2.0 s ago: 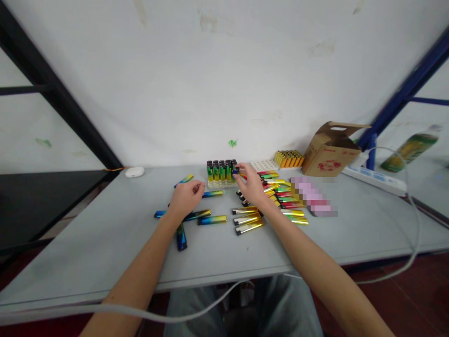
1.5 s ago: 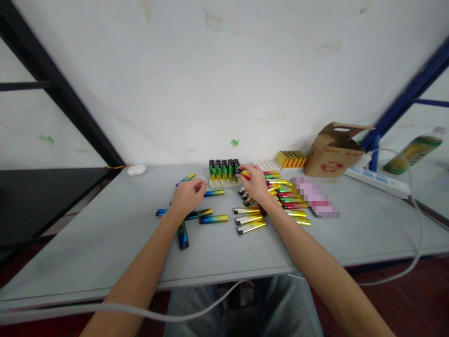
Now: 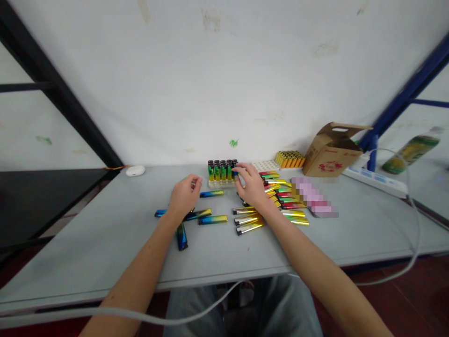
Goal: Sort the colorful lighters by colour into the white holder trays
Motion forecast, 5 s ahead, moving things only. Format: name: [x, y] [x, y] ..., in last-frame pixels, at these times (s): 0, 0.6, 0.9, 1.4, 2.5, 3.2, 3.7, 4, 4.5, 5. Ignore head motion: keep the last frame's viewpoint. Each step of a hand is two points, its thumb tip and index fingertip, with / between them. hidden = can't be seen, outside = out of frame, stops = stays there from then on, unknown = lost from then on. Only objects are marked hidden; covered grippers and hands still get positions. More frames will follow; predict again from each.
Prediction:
blue-yellow gradient lighter: [212, 194] [217, 199] [215, 194] [239, 177] [216, 183] [207, 185] [204, 184] [198, 182] [198, 185] [201, 185]
left hand: [202, 181]/[201, 183] [200, 181]/[200, 184] [200, 181]/[200, 185] [201, 182]/[201, 186] [223, 189]/[226, 186] [208, 188]/[213, 188] [207, 180]/[215, 182] [192, 170]/[204, 186] [196, 170]/[202, 188] [200, 171]/[203, 192]
right hand: [237, 179]/[230, 170] [219, 203]/[214, 197] [216, 199]/[215, 196] [231, 169]/[228, 178] [238, 165]/[226, 173] [239, 166]/[222, 178] [240, 166]/[220, 180] [245, 163]/[220, 178] [221, 198]/[216, 186] [219, 205]/[221, 202]

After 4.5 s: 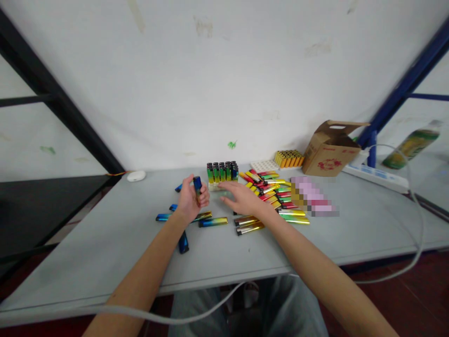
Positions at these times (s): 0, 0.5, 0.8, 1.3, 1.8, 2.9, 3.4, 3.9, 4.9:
blue-yellow gradient lighter: [198, 188] [200, 187] [202, 189] [204, 189] [204, 189] [203, 186] [212, 185] [217, 187] [222, 185]
left hand: [195, 173]/[202, 191] [200, 174]/[203, 195] [202, 176]/[203, 196] [203, 181]/[206, 196] [202, 181]/[206, 196] [203, 181]/[208, 184] [217, 182]/[221, 181] [223, 185]/[226, 186] [230, 194]/[229, 196]
right hand: [221, 199]/[216, 188] [219, 207]/[222, 204] [220, 207]/[222, 203] [220, 207]/[222, 202] [220, 208]/[221, 202] [220, 205]/[220, 199] [229, 181]/[222, 175] [224, 184]/[221, 179] [225, 182]/[225, 174]

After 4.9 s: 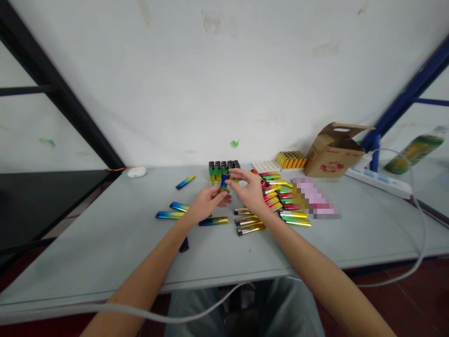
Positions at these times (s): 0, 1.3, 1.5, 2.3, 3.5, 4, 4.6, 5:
blue-yellow gradient lighter: [224, 184] [230, 174] stops
blue-yellow gradient lighter: [186, 182] [186, 182] [186, 182] [186, 182] [203, 181] [222, 184] [236, 182] [237, 184]
left hand: [231, 194]/[230, 195] [219, 191]/[220, 191] [219, 192]/[220, 191] [213, 188]/[214, 188] [204, 178]/[196, 166] [217, 182]/[211, 171] [207, 176]/[213, 180] [211, 178]/[216, 183]
right hand: [226, 181]/[227, 173] [232, 178]/[229, 175] [233, 178]/[230, 174] [236, 181]/[233, 167] [219, 197]/[214, 186] [218, 188]/[217, 189] [233, 177]/[227, 180] [233, 176]/[227, 178]

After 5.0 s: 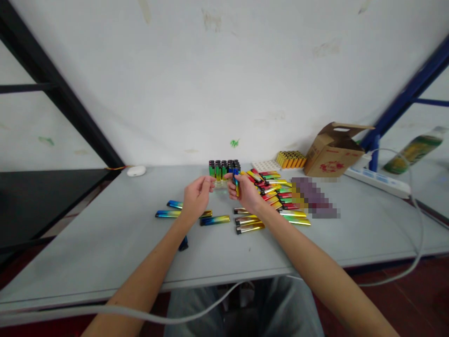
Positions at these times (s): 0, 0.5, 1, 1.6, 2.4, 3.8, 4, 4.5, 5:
blue-yellow gradient lighter: [236, 183] [226, 183] [217, 177] [221, 178] [203, 180] [200, 185] [201, 185] stops
left hand: [211, 177]/[215, 182] [227, 193]/[227, 192] [222, 188]/[220, 191] [229, 189]/[228, 187] [204, 168]/[212, 177] [197, 174]/[200, 193] [198, 174]/[201, 192] [199, 177]/[202, 192] [203, 178]/[204, 192]
right hand: [233, 176]/[226, 178] [221, 185]/[221, 185] [290, 168]/[296, 166] [224, 184]/[221, 185] [222, 205]/[220, 201] stops

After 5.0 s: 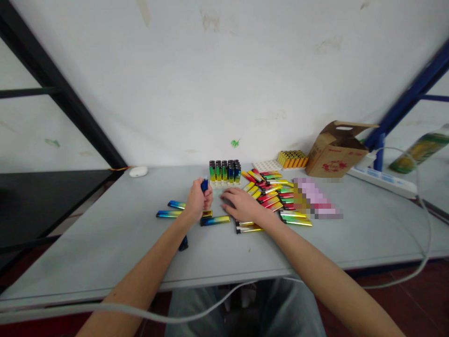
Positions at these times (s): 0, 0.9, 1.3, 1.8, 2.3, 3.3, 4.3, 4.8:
blue-yellow gradient lighter: [204, 186] [205, 187] [214, 184] [221, 188] [223, 187] [223, 187] [225, 173] [225, 176]
left hand: [203, 178]/[204, 192] [202, 176]/[209, 189] [219, 181]/[219, 181] [227, 186]/[229, 188] [228, 185]/[229, 194] [228, 186]/[230, 192] [216, 187]/[215, 196] [215, 187]/[217, 193]
right hand: [222, 206]/[221, 200] [222, 206]/[221, 200] [230, 190]/[226, 179] [230, 184]/[224, 176] [252, 168]/[227, 173] [233, 180]/[225, 175] [229, 172]/[226, 167] [227, 175]/[222, 172]

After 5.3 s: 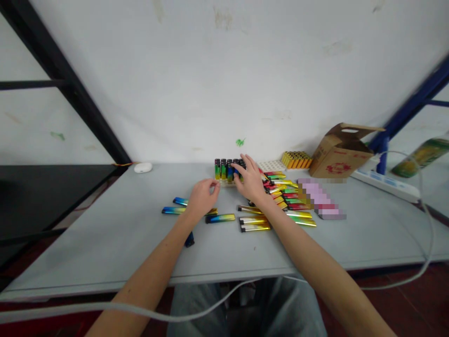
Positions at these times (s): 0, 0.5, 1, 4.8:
blue-yellow gradient lighter: [220, 218] [217, 219] [219, 198] [237, 179]
left hand: [218, 184]/[219, 185] [212, 188]/[210, 183] [210, 188]/[207, 180] [168, 164]/[171, 163]
right hand: [237, 176]/[231, 166] [218, 219]/[224, 214] [220, 204]/[221, 202] [240, 166]/[231, 174]

